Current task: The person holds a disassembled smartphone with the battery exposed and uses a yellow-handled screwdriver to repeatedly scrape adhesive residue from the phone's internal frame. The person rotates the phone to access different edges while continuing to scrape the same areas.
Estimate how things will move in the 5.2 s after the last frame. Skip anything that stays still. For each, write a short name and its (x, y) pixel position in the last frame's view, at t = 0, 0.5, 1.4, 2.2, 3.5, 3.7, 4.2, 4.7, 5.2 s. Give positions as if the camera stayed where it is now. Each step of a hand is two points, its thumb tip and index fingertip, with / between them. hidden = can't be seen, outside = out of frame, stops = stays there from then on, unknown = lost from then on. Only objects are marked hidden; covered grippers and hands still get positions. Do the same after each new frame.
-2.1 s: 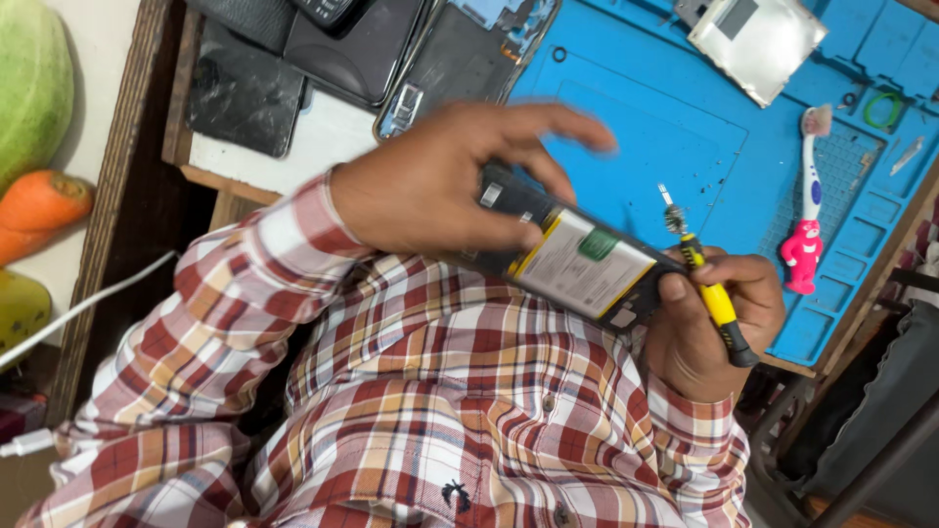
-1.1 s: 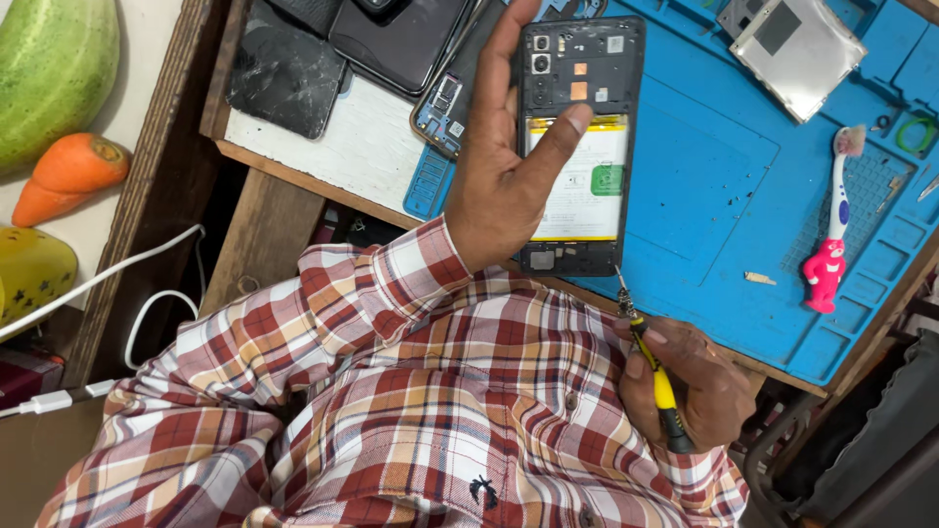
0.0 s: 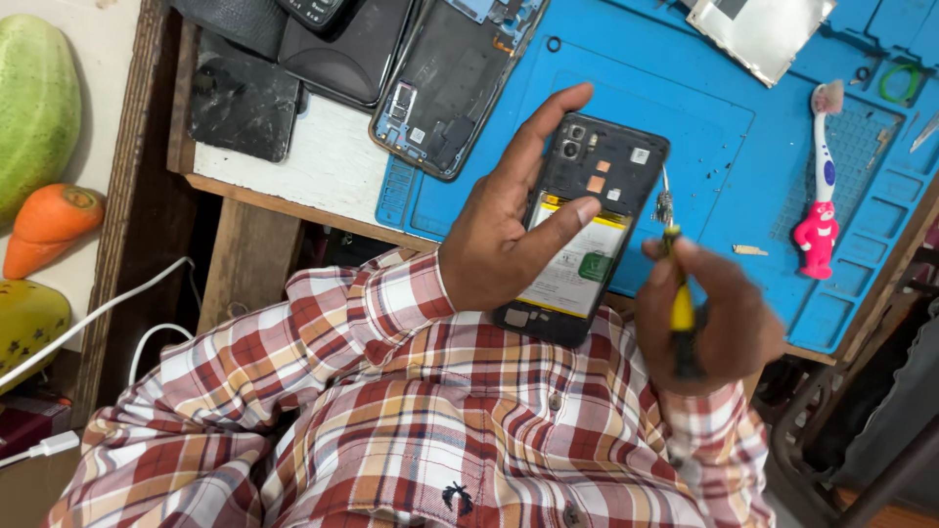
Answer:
opened smartphone with exposed battery: (581, 230) (580, 222) (515, 258) (534, 306) (573, 150) (568, 149) (560, 148) (555, 155) (555, 157)
yellow and black screwdriver: (679, 290) (725, 293) (682, 342) (688, 310) (680, 256) (756, 315) (705, 355) stops
left hand: (589, 199)/(565, 90) (605, 206)/(610, 69) (558, 251)/(591, 165) (577, 311)/(608, 252) (606, 215)/(611, 161) (606, 213)/(605, 157) (600, 213)/(600, 151) (593, 223)/(595, 152) (594, 230)/(596, 166)
right hand: (663, 259)/(681, 250) (716, 265)/(737, 260) (660, 313)/(684, 307) (675, 273)/(690, 261) (672, 257)/(671, 233) (740, 325)/(772, 250) (690, 337)/(694, 294) (680, 321)/(677, 285) (683, 312)/(675, 280)

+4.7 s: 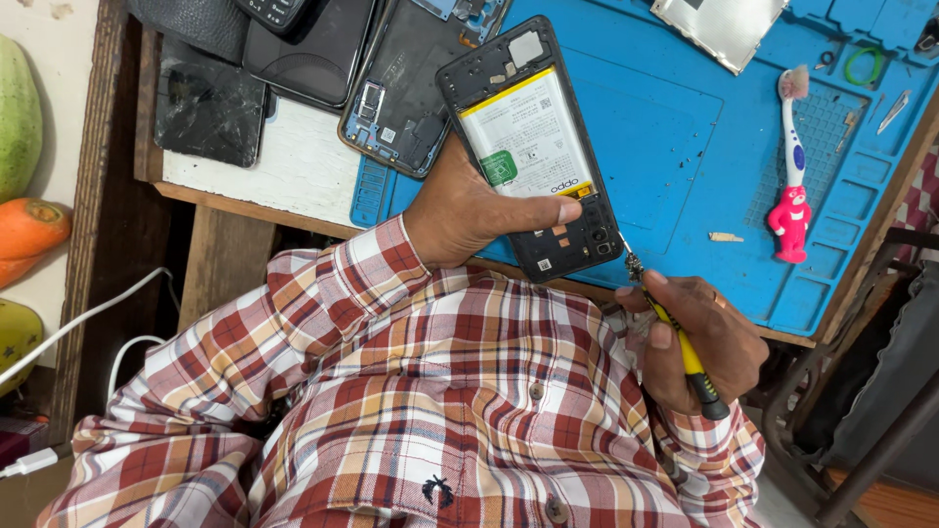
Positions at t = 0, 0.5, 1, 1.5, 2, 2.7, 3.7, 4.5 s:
opened smartphone with exposed battery: (530, 150) (531, 152) (535, 156) (528, 148) (534, 164) (544, 177) (526, 157) (542, 177)
yellow and black screwdriver: (678, 334) (681, 338) (685, 326) (686, 327) (689, 282) (687, 277) (664, 323) (661, 302)
left hand: (570, 216)/(570, 146) (572, 223)/(572, 159) (573, 220)/(573, 150) (566, 215)/(567, 143) (569, 231)/(574, 164) (574, 244)/(581, 168) (562, 222)/(563, 150) (572, 243)/(582, 172)
right hand: (660, 311)/(656, 274) (662, 301)/(654, 269) (674, 296)/(659, 265) (674, 295)/(657, 265) (667, 259)/(686, 234) (673, 241)/(674, 222) (659, 287)/(655, 271) (647, 267)/(649, 250)

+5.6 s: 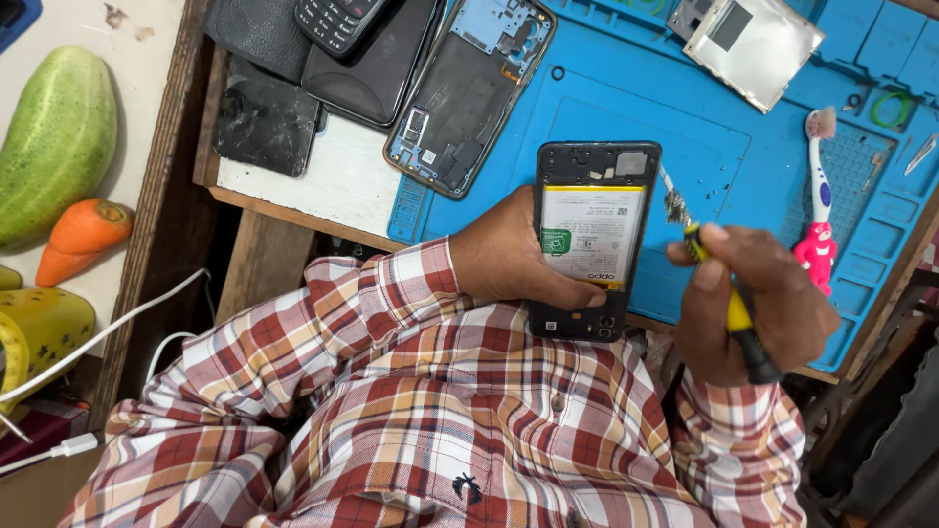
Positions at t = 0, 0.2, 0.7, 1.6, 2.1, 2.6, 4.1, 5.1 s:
opened smartphone with exposed battery: (590, 242) (584, 229) (561, 178) (640, 171) (612, 156) (613, 154) (599, 130) (600, 138)
yellow and black screwdriver: (723, 289) (707, 345) (700, 395) (805, 206) (791, 213) (771, 239) (641, 342) (676, 250)
left hand: (596, 301)/(625, 231) (597, 293)/(622, 227) (595, 245)/(598, 185) (457, 128)/(628, 167) (555, 125)/(625, 148) (554, 123)/(628, 152) (532, 96)/(619, 112) (538, 111)/(622, 127)
right hand: (712, 248)/(715, 235) (694, 307)/(700, 296) (684, 368)/(683, 353) (794, 155)/(749, 186) (786, 192)/(763, 170) (760, 217)/(774, 187) (635, 306)/(634, 290) (666, 220)/(684, 201)

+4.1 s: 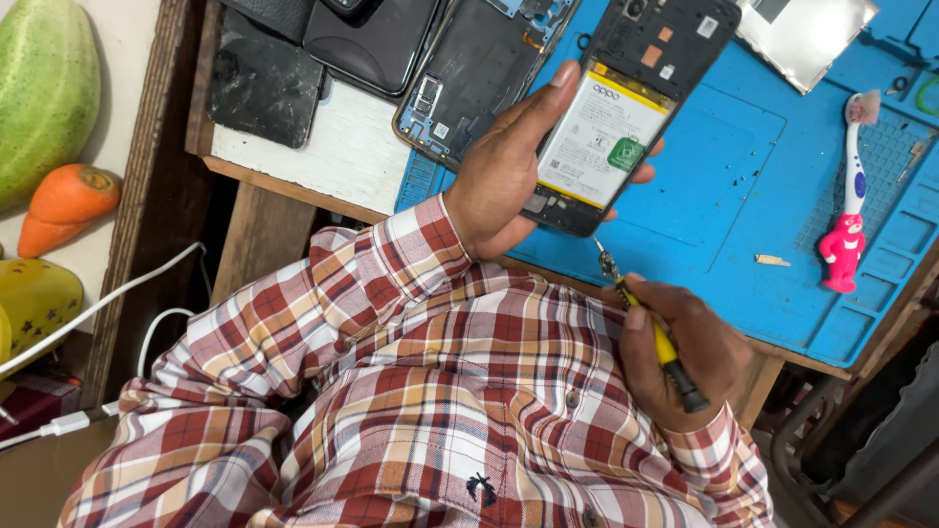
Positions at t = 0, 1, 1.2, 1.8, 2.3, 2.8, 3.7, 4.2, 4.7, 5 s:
opened smartphone with exposed battery: (624, 106) (624, 115) (625, 112) (636, 134) (634, 124) (626, 89) (638, 95) (624, 87) (609, 74) (616, 72)
yellow and black screwdriver: (653, 331) (697, 237) (703, 230) (792, 235) (704, 300) (699, 322) (626, 303) (678, 309) (660, 307) (646, 295)
left hand: (554, 66)/(645, 87) (560, 83)/(647, 104) (562, 85)/(647, 101) (574, 94)/(658, 131) (566, 87)/(653, 117) (557, 70)/(646, 80) (573, 84)/(656, 83) (558, 76)/(649, 85) (541, 68)/(630, 59) (546, 74)/(634, 58)
right hand: (649, 294)/(649, 277) (689, 206)/(711, 186) (695, 199)/(712, 184) (774, 202)/(784, 185) (689, 258)/(696, 245) (679, 296)/(680, 281) (601, 283)/(604, 260) (658, 274)/(656, 263) (642, 283)/(642, 270) (626, 274)/(631, 255)

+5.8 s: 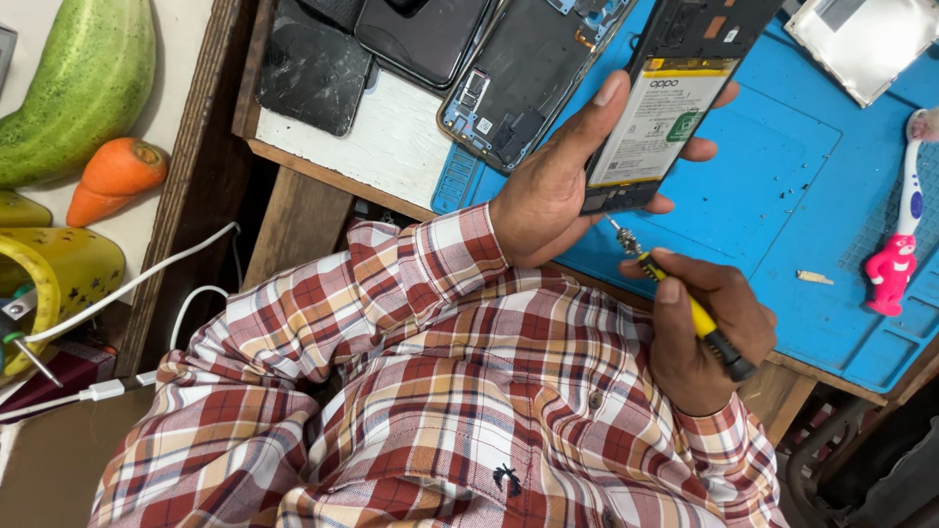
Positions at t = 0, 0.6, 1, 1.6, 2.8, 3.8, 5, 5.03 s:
opened smartphone with exposed battery: (675, 88) (673, 90) (670, 89) (646, 67) (662, 74) (646, 81) (661, 79) (662, 76)
yellow and black screwdriver: (687, 305) (705, 296) (740, 287) (695, 303) (701, 321) (684, 322) (686, 326) (693, 327)
left hand: (606, 91)/(691, 78) (600, 93)/(691, 84) (589, 80)/(685, 79) (564, 54)/(671, 51) (578, 63)/(679, 60) (571, 62)/(670, 65) (589, 67)/(683, 66) (589, 66)/(683, 65)
right hand: (670, 273)/(664, 260) (696, 265)/(679, 256) (731, 254)/(708, 253) (684, 269)/(692, 255) (685, 288)/(693, 272) (666, 285)/(671, 273) (672, 283)/(679, 274) (679, 283)/(686, 275)

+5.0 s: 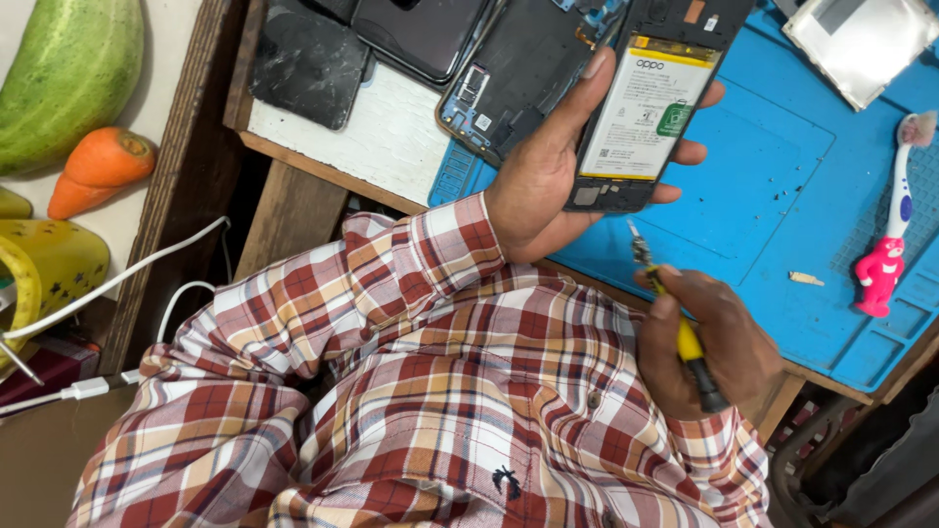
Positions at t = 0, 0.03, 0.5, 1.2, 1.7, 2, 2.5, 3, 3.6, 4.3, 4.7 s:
opened smartphone with exposed battery: (659, 79) (660, 76) (664, 72) (684, 89) (679, 88) (681, 91) (680, 98) (683, 116) (691, 137) stops
yellow and black screwdriver: (679, 326) (686, 327) (672, 314) (658, 307) (649, 328) (648, 330) (643, 329) (659, 309) (753, 258) (722, 258) (774, 225)
left hand: (588, 66)/(681, 66) (588, 64)/(681, 66) (589, 62)/(679, 61) (619, 77)/(697, 77) (624, 81)/(698, 79) (627, 84)/(699, 84) (630, 92)/(693, 65) (631, 95)/(701, 109) (638, 101)/(707, 151) (633, 89)/(706, 139) (640, 100)/(715, 115)
right hand: (666, 283)/(673, 274) (672, 283)/(680, 275) (655, 276)/(663, 266) (634, 275)/(642, 260) (626, 284)/(635, 273) (622, 288)/(632, 280) (621, 285)/(626, 274) (638, 267)/(641, 256) (715, 221)/(714, 200) (702, 213)/(710, 196) (762, 186)/(779, 168)

